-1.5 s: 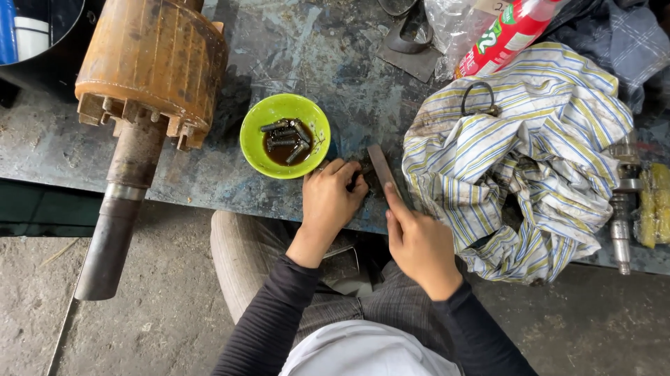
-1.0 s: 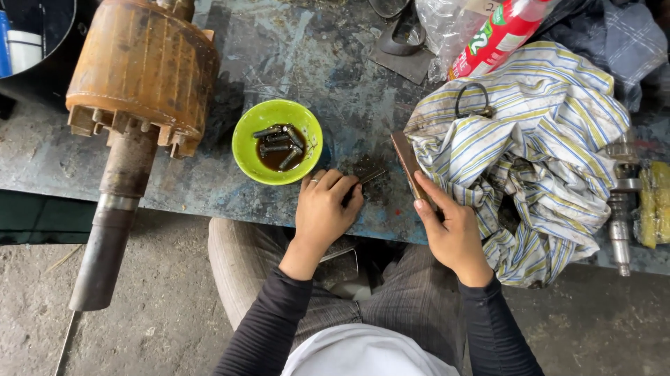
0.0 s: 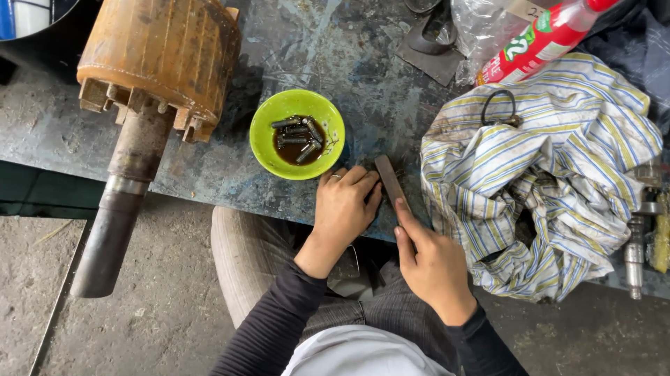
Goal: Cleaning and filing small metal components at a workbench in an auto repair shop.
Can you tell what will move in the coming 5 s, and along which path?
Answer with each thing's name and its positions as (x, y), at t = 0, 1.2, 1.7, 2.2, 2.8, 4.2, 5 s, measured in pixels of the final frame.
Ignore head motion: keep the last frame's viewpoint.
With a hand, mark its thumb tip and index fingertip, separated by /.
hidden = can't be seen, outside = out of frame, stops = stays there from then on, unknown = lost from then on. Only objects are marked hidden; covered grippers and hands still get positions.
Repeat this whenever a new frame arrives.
flat metal file: (395, 191) (392, 187) (399, 187) (419, 204) (411, 184) (389, 175) (436, 126)
small metal pin: hidden hidden hidden (391, 193) (386, 177) hidden (444, 182)
left hand: (379, 182)/(375, 180) (377, 186)/(378, 177) (380, 184)/(380, 176) (381, 189)/(382, 183) (372, 185)/(377, 176) (379, 184)/(375, 173) (436, 190)/(441, 183)
right hand: (398, 234)/(396, 201) (396, 223)/(391, 196) (406, 223)/(400, 196) (422, 244)/(422, 211) (414, 218)/(408, 192) (398, 212)/(389, 182) (464, 225)/(473, 210)

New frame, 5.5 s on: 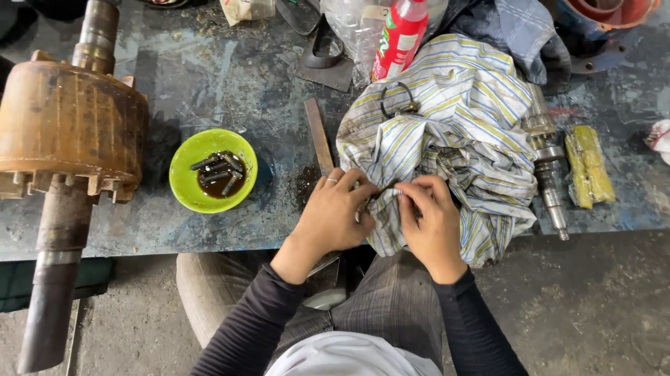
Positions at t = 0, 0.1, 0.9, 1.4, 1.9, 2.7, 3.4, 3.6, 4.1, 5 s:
small metal pin: hidden hidden hidden hidden hidden hidden hidden hidden (386, 188) (384, 159)
left hand: (367, 216)/(375, 193) (383, 221)/(377, 191) (381, 195)/(375, 178) (381, 190)/(374, 185) (376, 188)/(373, 174) (373, 171)/(379, 167) (375, 182)/(376, 182) (376, 184)/(374, 184) (379, 188)/(374, 185) (366, 161)/(371, 157)
right hand: (404, 192)/(397, 189) (398, 178)/(397, 171) (389, 186)/(400, 182) (397, 185)/(395, 183) (392, 187)/(398, 177) (380, 178)/(392, 180) (393, 185)/(392, 191) (401, 186)/(401, 192) (396, 189)/(397, 194) (414, 213)/(412, 202)

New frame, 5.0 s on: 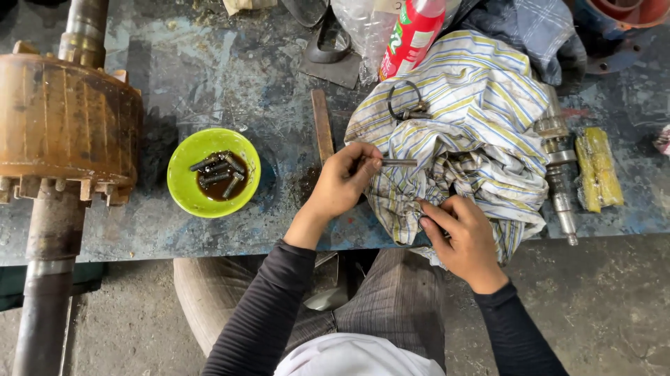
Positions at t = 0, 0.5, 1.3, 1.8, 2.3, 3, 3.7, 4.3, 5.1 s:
flat metal file: (323, 128) (323, 128) (323, 128) (375, 138) (369, 164) (363, 169) stops
striped white cloth: (448, 144) (453, 144) (457, 156) stops
small metal pin: (394, 162) (438, 108) (418, 109) stops
left hand: (376, 164)/(381, 160) (426, 121)/(426, 112) (220, 187)/(209, 176) (225, 184)/(218, 181) (232, 192)/(227, 192) (225, 189)/(228, 201) (224, 187)/(215, 198) (198, 179)/(192, 169) (209, 188)/(203, 179)
right hand: (424, 217)/(421, 206) (426, 215)/(423, 204) (316, 189)/(325, 170) (375, 182)/(374, 145) (382, 208)/(380, 178) (372, 214)/(374, 184) (370, 215)/(372, 183) (376, 209)/(375, 183) (375, 211)/(373, 184)

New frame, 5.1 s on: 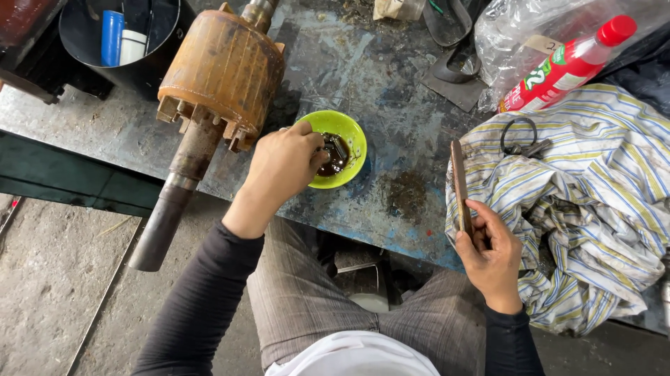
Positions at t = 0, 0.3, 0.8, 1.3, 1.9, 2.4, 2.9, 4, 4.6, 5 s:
flat metal file: (461, 188) (460, 188) (461, 189) (472, 186) (423, 188) (416, 179) (418, 179) (424, 186) (422, 188) (429, 191)
left hand: (321, 159)/(318, 150) (323, 161)/(318, 155) (367, 171)/(362, 165) (416, 204)/(408, 178) (409, 200)/(408, 190) (403, 193)/(403, 193) (404, 191)/(402, 192) (411, 199)/(404, 195) (404, 205)/(405, 198) (416, 206)/(408, 197)
right hand: (463, 230)/(470, 204) (464, 231)/(471, 204) (461, 232)/(468, 206) (476, 228)/(488, 192) (436, 228)/(430, 196) (417, 219)/(416, 187) (423, 222)/(419, 187) (433, 217)/(427, 190) (433, 215)/(424, 192) (439, 224)/(432, 199)

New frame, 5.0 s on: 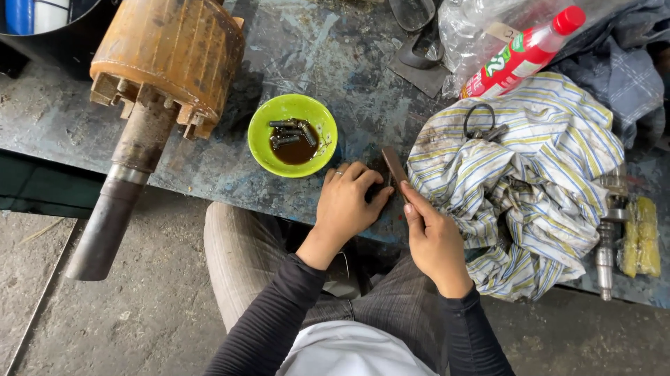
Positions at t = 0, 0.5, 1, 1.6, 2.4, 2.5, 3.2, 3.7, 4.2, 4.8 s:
flat metal file: (400, 178) (424, 186) (395, 180) (387, 192) (381, 182) (381, 180) (384, 194) (382, 177) (407, 234) (393, 203)
small metal pin: (385, 183) (393, 193) (367, 176) (373, 189) (369, 192) (369, 193) (370, 190) (374, 189) stops
left hand: (386, 193)/(378, 184) (396, 204)/(385, 194) (364, 190)/(359, 175) (364, 183)/(364, 180) (366, 182)/(366, 186) (367, 185)/(366, 184) (365, 182)/(364, 185) (367, 186)/(366, 185) (369, 185)/(363, 186) (365, 189)/(370, 186)
right hand: (410, 210)/(402, 185) (435, 214)/(428, 188) (402, 210)/(396, 183) (389, 230)/(389, 201) (382, 219)/(381, 187) (386, 214)/(379, 186) (384, 236)/(385, 203) (383, 209)/(379, 180) (412, 278)/(410, 245) (399, 237)/(393, 209)

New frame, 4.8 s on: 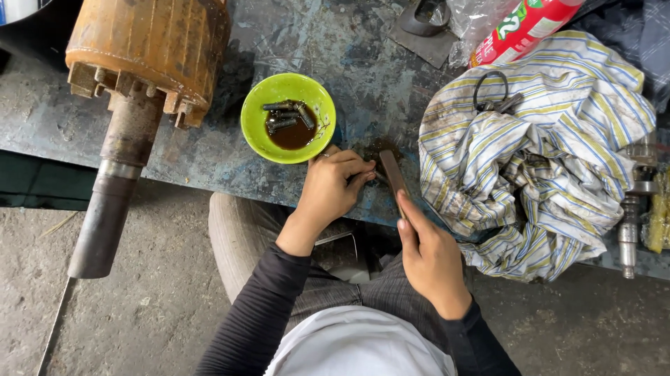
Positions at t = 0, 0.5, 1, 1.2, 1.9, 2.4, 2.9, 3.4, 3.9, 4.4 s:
flat metal file: (399, 187) (395, 199) (385, 162) (391, 184) (393, 183) (399, 177) (397, 173) (394, 190) (399, 202) (396, 194)
left hand: (369, 174)/(374, 169) (370, 177)/(370, 170) (370, 175)/(371, 170) (371, 172)/(372, 169) (372, 177)/(365, 185) stops
right hand: (406, 223)/(399, 193) (399, 242)/(395, 209) (383, 199)/(383, 165) (386, 227)/(387, 193) (382, 220)/(387, 184) (388, 214)/(394, 176) (391, 214)/(394, 173) (389, 231)/(391, 194) (401, 246)/(400, 210) (397, 239)/(396, 198)

